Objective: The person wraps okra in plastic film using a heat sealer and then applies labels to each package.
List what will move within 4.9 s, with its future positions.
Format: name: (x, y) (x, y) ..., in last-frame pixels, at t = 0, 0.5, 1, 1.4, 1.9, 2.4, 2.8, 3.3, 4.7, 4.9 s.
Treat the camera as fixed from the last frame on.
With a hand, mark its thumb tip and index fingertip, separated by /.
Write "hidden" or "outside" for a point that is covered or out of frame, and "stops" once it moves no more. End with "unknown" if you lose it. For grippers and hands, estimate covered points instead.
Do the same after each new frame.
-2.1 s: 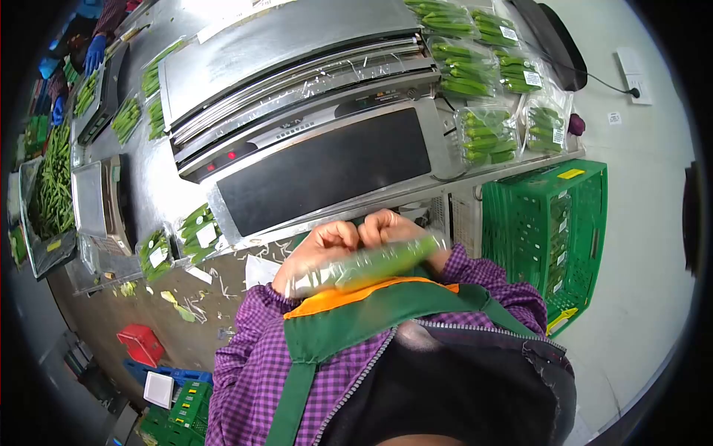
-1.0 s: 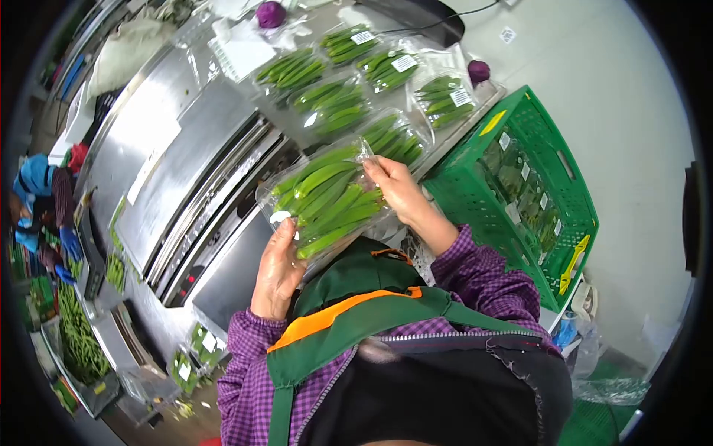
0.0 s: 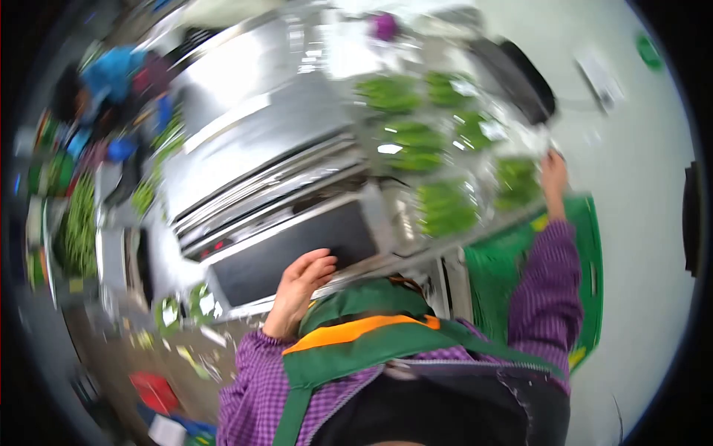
clear tray of okra: (164, 201) (164, 201) (172, 188) (163, 192) (166, 165) (238, 144) (238, 144) (238, 144) (240, 154) (240, 176)
clear plastic wrapping film: (276, 202) (276, 202) (276, 202) (276, 202) (276, 202) (276, 202) (274, 193) (240, 174) (266, 173) (268, 190)
left hand: (319, 261)/(325, 253) (148, 237)/(151, 230) (156, 209)/(155, 205) (146, 213)/(146, 210) (140, 197)/(142, 189) (196, 188)/(195, 179) (204, 222)/(197, 213) (122, 220)/(136, 229) (190, 156)/(210, 161) (184, 182)/(206, 186)
right hand: (542, 157)/(546, 150) (207, 128)/(208, 124) (170, 156)/(174, 153) (164, 164)/(168, 164) (175, 119)/(181, 119) (281, 109)/(286, 106) (304, 164)/(313, 157) (266, 104)/(251, 106) (262, 108)/(274, 124) (266, 122)/(274, 148)

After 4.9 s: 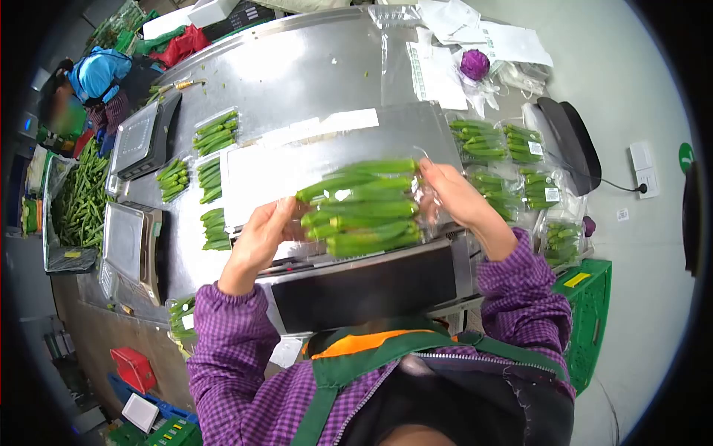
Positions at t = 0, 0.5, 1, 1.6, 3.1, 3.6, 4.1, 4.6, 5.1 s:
clear tray of okra: (361, 207) (374, 304) (384, 328) (401, 369) (552, 191) stops
clear tray of okra: (215, 229) (215, 229) (215, 229) (215, 229) (215, 229) (215, 229) (235, 226) (203, 244) (277, 169)
left hand: (291, 200)/(311, 207) (327, 315)/(332, 325) (295, 340)/(304, 351) (378, 362)/(379, 360) (442, 300)/(442, 292) (267, 275)/(269, 263) (198, 231)/(197, 228) (178, 260)/(179, 258) (231, 197)/(229, 181)
right hand: (423, 163)/(409, 188) (428, 287)/(426, 297) (459, 299)/(453, 308) (427, 358)/(419, 362) (575, 193)/(573, 185) (543, 155)/(541, 147) (201, 208)/(203, 202) (213, 225)/(217, 227) (318, 144)/(321, 138)

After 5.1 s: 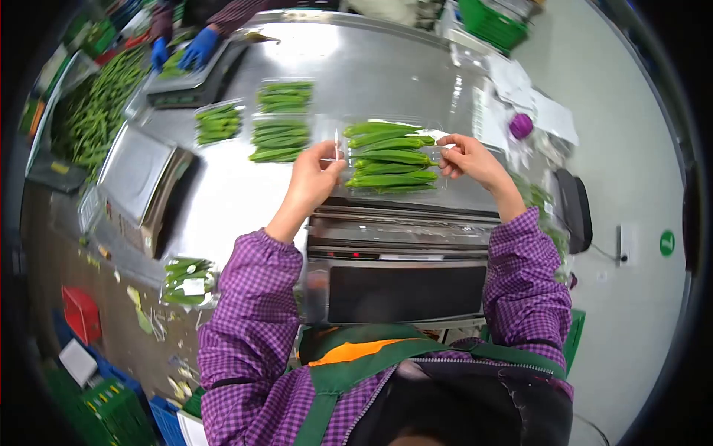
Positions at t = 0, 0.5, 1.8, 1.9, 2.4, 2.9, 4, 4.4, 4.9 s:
clear tray of okra: (390, 156) (453, 180) (468, 185) (468, 185) (438, 175) (456, 190) (441, 308) (427, 331) (449, 359)
clear plastic wrapping film: (401, 232) (401, 232) (423, 234) (433, 242) (419, 179) (428, 198) (411, 224) stops
left hand: (340, 163)/(338, 147) (411, 175)/(407, 160) (387, 253)/(370, 225) (393, 262)/(383, 243) (415, 120)/(409, 124) (435, 160)/(429, 166) (380, 306)/(383, 316) (353, 326)/(354, 336) (446, 336)/(448, 332)
right hand: (444, 151)/(438, 146) (458, 161)/(445, 157) (514, 236)/(509, 234) (524, 240)/(517, 238) (482, 148)/(479, 137) (502, 161)/(491, 159) (477, 297)/(472, 303) (471, 316)/(465, 323) (449, 347)/(435, 345)

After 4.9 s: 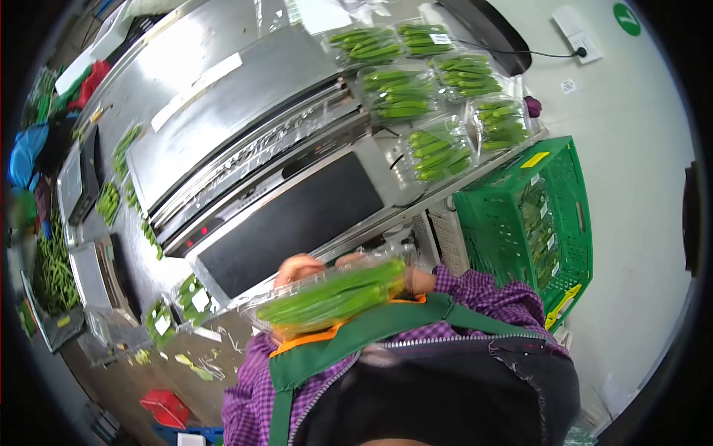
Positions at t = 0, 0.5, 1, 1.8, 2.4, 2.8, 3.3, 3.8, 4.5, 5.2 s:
clear tray of okra: (331, 295) (358, 195) (430, 36) (411, 31) hidden hidden hidden (425, 35) stops
clear tray of okra: (134, 192) (134, 192) (134, 192) (134, 192) (165, 224) (150, 247) (120, 210) (213, 111) (203, 113) (206, 103)
clear plastic wrapping film: (256, 153) (256, 153) (256, 153) (256, 153) (256, 153) (256, 153) (256, 153) (256, 153) (258, 174) (232, 128)
left hand: (288, 276)/(300, 267) (309, 178)/(332, 176) (355, 135)/(356, 131) (233, 202)/(234, 191) (150, 249)/(148, 244) (147, 268)/(145, 267) (108, 254)/(103, 244) (197, 158)/(171, 139) (178, 229)/(177, 215) (161, 109)/(169, 113)
right hand: (372, 266)/(355, 270) (426, 176)/(404, 166) (475, 26)/(469, 23) (380, 44)/(374, 38) (130, 237)/(131, 234) (152, 222)/(160, 220) (120, 179)/(118, 165) (257, 81)/(255, 71) (300, 108)/(293, 111) (227, 59)/(237, 54)

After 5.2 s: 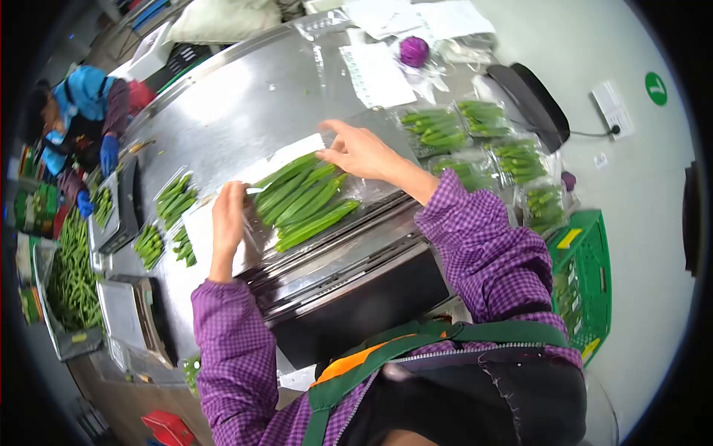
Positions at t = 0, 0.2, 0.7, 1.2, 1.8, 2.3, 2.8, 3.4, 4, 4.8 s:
clear tray of okra: (304, 201) (305, 203) (365, 310) (369, 333) (440, 293) (446, 302) (423, 321) (413, 318) (406, 331) (419, 339)
clear plastic wrapping film: (304, 206) (301, 210) (352, 285) (326, 243) stops
left hand: (239, 187)/(246, 190) (236, 212)/(253, 214) (301, 317)/(316, 323) (299, 349)/(311, 355) (347, 356)/(344, 347) (398, 302)/(399, 305) (352, 332)/(357, 334) (358, 327)/(363, 331) (337, 349)/(346, 355) (382, 353)/(391, 348)
right hand: (322, 150)/(325, 139) (333, 167)/(338, 166) (397, 283)/(396, 284) (429, 300)/(428, 306) (482, 289)/(484, 299) (482, 289)/(484, 297) (474, 297)/(477, 306) (462, 301)/(465, 308) (467, 296)/(466, 304) (424, 334)/(426, 342)

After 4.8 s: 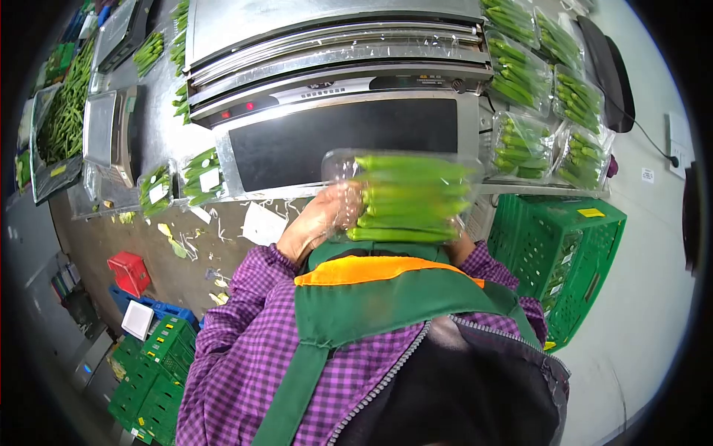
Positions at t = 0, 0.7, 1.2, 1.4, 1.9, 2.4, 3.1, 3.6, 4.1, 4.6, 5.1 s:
clear tray of okra: (403, 197) (387, 202) (336, 158) (333, 159) (326, 151) (332, 221) (325, 207) (346, 211) (372, 215) (374, 206) (361, 179)
left hand: (351, 196)/(364, 194) (323, 199)/(339, 198) (269, 194)/(260, 178) (289, 197)/(283, 180) (267, 199)/(274, 167) (329, 243)/(323, 198) (295, 201)/(299, 178) (270, 125)/(312, 116) (312, 121)/(352, 123) (321, 112)/(348, 117) (333, 129)/(327, 107)
right hand: (413, 191)/(410, 205) (379, 186)/(367, 174) (411, 155)/(410, 140) (388, 151)/(386, 141) (376, 171)/(364, 176) (366, 236)/(357, 225) (341, 191)/(331, 179) (342, 129)/(317, 114) (410, 142)/(391, 141) (464, 177)/(451, 162) (394, 135)/(394, 127)

